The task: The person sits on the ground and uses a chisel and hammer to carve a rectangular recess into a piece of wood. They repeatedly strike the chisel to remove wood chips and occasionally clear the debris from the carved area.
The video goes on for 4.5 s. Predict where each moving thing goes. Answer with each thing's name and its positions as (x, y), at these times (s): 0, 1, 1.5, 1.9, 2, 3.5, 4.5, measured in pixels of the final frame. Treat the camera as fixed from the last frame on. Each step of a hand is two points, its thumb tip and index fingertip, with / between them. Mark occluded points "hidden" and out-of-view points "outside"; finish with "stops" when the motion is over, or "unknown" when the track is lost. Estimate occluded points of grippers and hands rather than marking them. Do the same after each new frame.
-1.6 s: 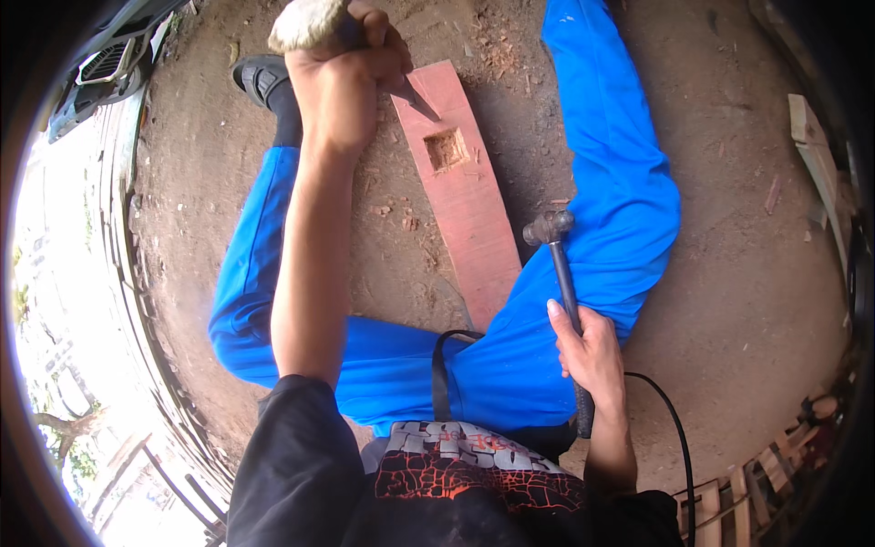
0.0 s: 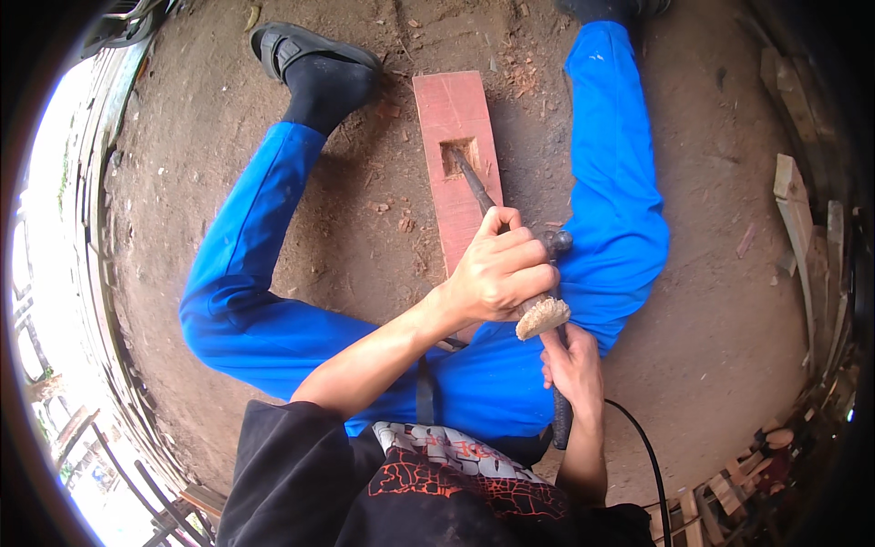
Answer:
wooden-handled chisel: (503, 239) (516, 226) (539, 210) (481, 104) (431, 98) (447, 208) (462, 196)
ball-peen hammer: (559, 335) (559, 339) (562, 325) (559, 319) stops
left hand: (549, 296)/(538, 280) (566, 292)/(550, 277) (578, 253)/(579, 245) (509, 108)/(526, 100) (478, 98)/(487, 94) (472, 205)/(472, 222) (495, 201)/(500, 199)

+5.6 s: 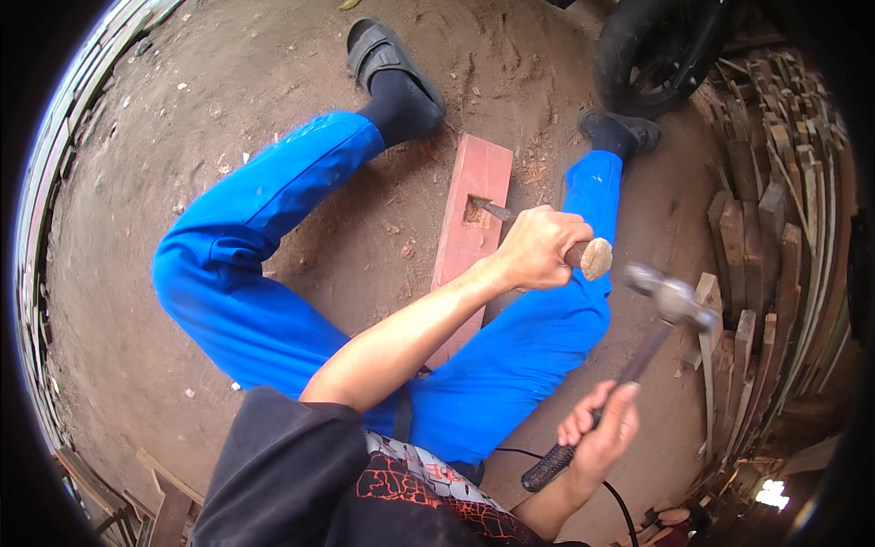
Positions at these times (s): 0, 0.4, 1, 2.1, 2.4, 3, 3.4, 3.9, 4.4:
wooden-handled chisel: (540, 232) (540, 212) (510, 140) (458, 177) (466, 185) (514, 237) (529, 231) (531, 222) (533, 212)
ball-peen hammer: (630, 372) (622, 339) (604, 426) (565, 386) (551, 350) (560, 355) (683, 420) (706, 440) (699, 411)
left hand: (568, 254)/(580, 240) (572, 237)/(586, 222) (531, 136)/(537, 131) (475, 182)/(467, 170) (477, 198)/(471, 184) (530, 241)/(534, 242) (556, 246)/(576, 238) (569, 250)/(579, 234) (572, 234)/(577, 216)
right hand: (645, 390)/(601, 403) (663, 369)/(619, 378) (611, 430)/(572, 444) (563, 397)/(535, 422) (548, 362)/(529, 390) (568, 370)/(534, 393) (697, 433)/(647, 409) (736, 445)/(688, 423) (740, 404)/(688, 393)

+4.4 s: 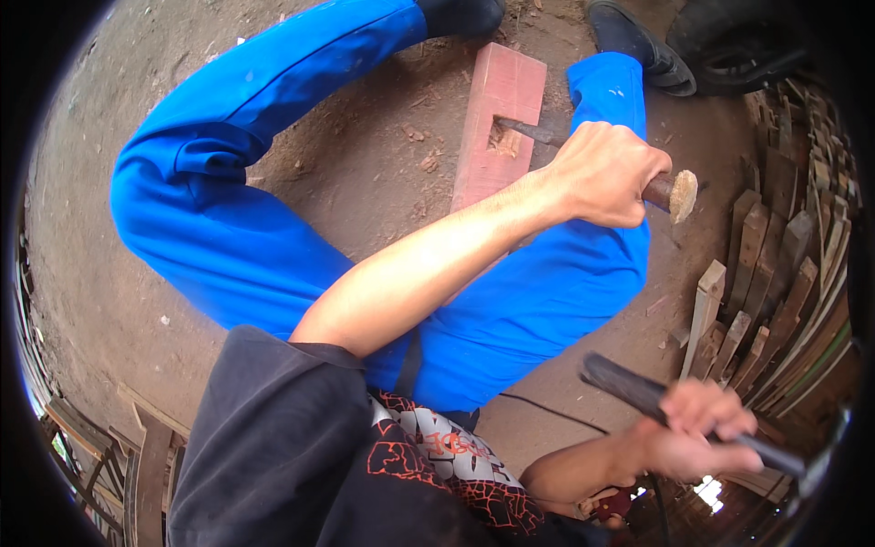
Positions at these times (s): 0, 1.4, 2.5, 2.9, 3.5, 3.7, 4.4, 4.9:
wooden-handled chisel: (591, 156) (596, 174) (544, 78) (530, 60) (526, 43) (526, 45) (553, 43) (581, 63)
ball-peen hammer: (718, 427) (681, 360) (603, 325) (547, 306) (544, 293) (544, 292) (793, 201) (707, 352)
left hand: (630, 194)/(640, 176) (631, 202)/(644, 190) (613, 53)/(619, 48) outside (543, 18)/outside (544, 19)/outside (588, 42)/(587, 34) (613, 77)/(610, 69)
right hand: (752, 434)/(713, 406) (707, 366)/(660, 373) (618, 323)/(577, 344) (556, 302)/(526, 327) (551, 292)/(524, 323) (552, 290)/(525, 322) (836, 180)/(792, 127) (696, 363)/(690, 382)

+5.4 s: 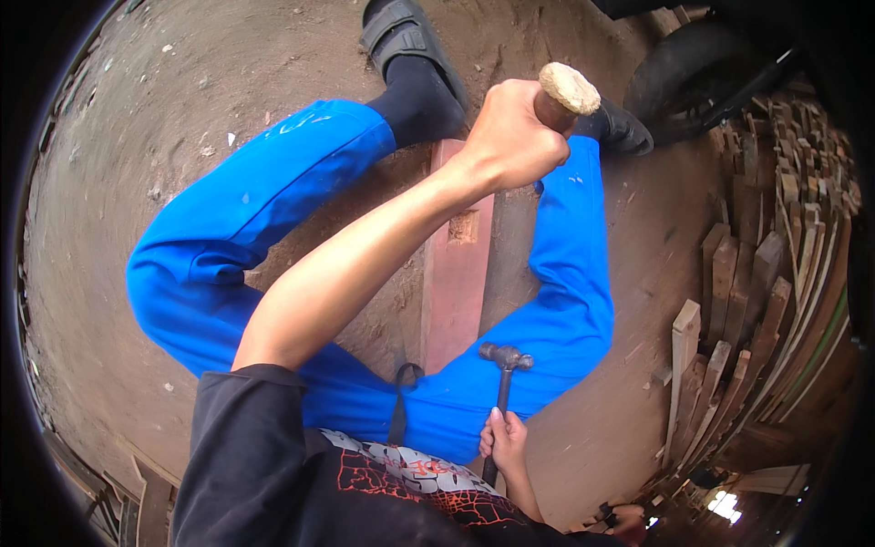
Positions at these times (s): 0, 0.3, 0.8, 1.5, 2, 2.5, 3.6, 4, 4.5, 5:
wooden-handled chisel: (526, 137) (528, 155) (517, 147) (546, 154) (556, 160) (538, 146) (546, 161) (479, 141) (441, 235) (423, 231)
ball-peen hammer: (502, 403) (496, 408) (495, 406) (805, 254) (812, 252) (736, 186) (806, 204) (669, 307) (517, 395) (518, 390)
left hand: (555, 138)/(555, 134) (553, 168)/(558, 161) (544, 152)/(545, 142) (572, 166)/(573, 152) (579, 165)/(574, 156) (560, 155)/(560, 142) (567, 168)/(569, 156) (499, 136)/(501, 119) (444, 244)/(453, 219) (432, 244)/(427, 224)
right hand: (493, 411)/(489, 424) (488, 413)/(483, 425) (482, 413)/(480, 424) (826, 214)/(796, 213) (825, 185)/(806, 212) (730, 124)/(720, 173) (798, 113)/(791, 151) (669, 298)/(650, 339) (507, 396)/(501, 414) (510, 396)/(504, 415)

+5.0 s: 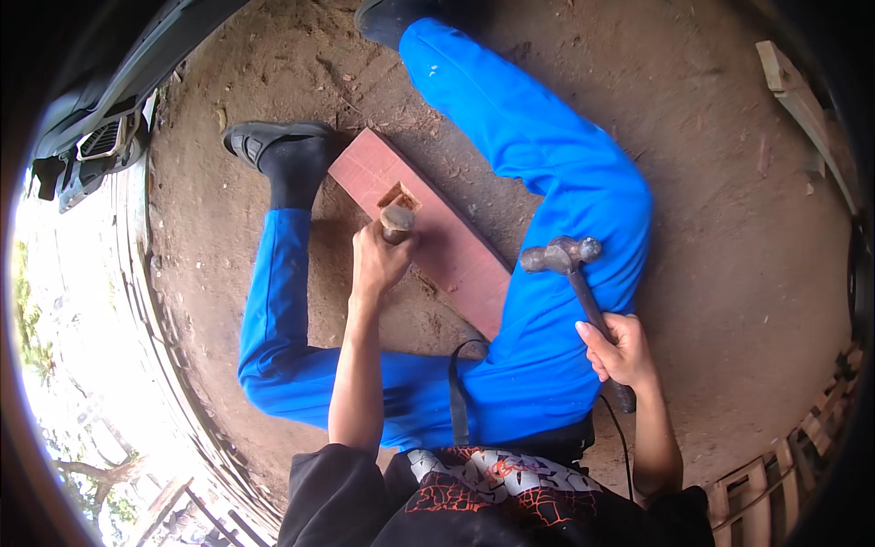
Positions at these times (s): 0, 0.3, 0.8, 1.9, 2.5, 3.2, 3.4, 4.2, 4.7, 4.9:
wooden-handled chisel: (395, 228) (388, 210) (384, 208) (284, 212) (303, 193) (347, 121) (355, 108) (358, 96) (349, 104) (368, 91)
ball-peen hammer: (593, 312) (591, 313) (587, 312) (592, 309) (595, 311) (595, 308) (603, 273) outside (261, 28) outside
left hand: (408, 232)/(399, 218) (404, 208)/(390, 215) (403, 207)/(387, 213) (249, 155)/(263, 175) (274, 152)/(283, 164) (337, 61)/(340, 78) (349, 53)/(357, 66) (349, 62)/(358, 69) (344, 69)/(352, 75) (361, 57)/(369, 65)
right hand: (580, 327)/(592, 351) (579, 327)/(594, 353) (579, 327)/(596, 354) (582, 325)/(596, 350) (584, 326)/(598, 351) (590, 313)/(599, 338) (593, 272)/(609, 295) outside (231, 35)/(247, 36) outside

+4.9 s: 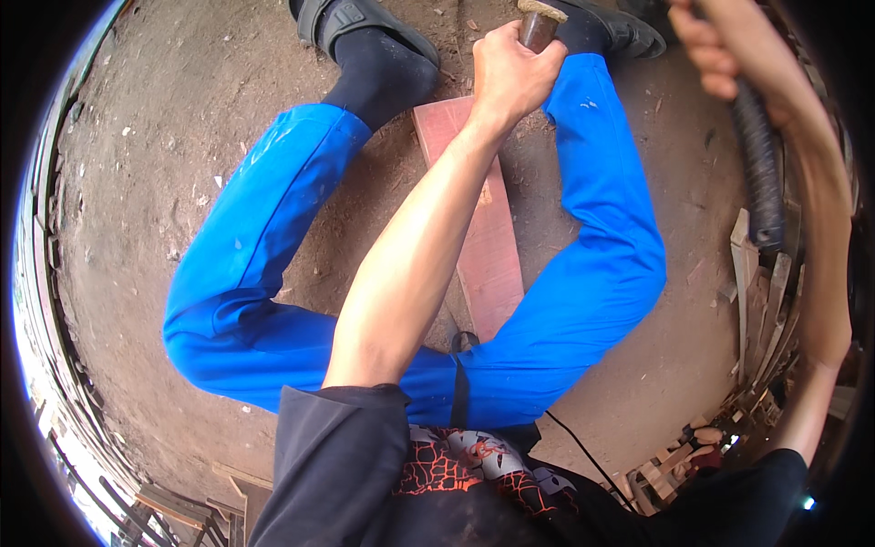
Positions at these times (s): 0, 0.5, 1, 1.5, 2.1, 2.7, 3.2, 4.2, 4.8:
wooden-handled chisel: (522, 71) (501, 74) (488, 85) (405, 109) (442, 212) (436, 176) (434, 177) (471, 152) (396, 122)
ball-peen hammer: (731, 68) (700, 63) (738, 74) (710, 174) (620, 302) stops
left hand: (558, 49)/(540, 52) (541, 46)/(523, 50) (528, 45)/(508, 54) (416, 39)/(401, 54) (452, 220)/(437, 208) (451, 189)/(430, 185) (448, 187)/(428, 178) (488, 69)/(467, 109) (377, 42)/(374, 72)
right hand: outside/(705, 11) outside/(664, 34) outside (707, 123)/(696, 165) (618, 301)/(602, 319) (612, 302)/(599, 318) (613, 301)/(599, 318) (612, 297)/(600, 312) (611, 294)/(603, 311)

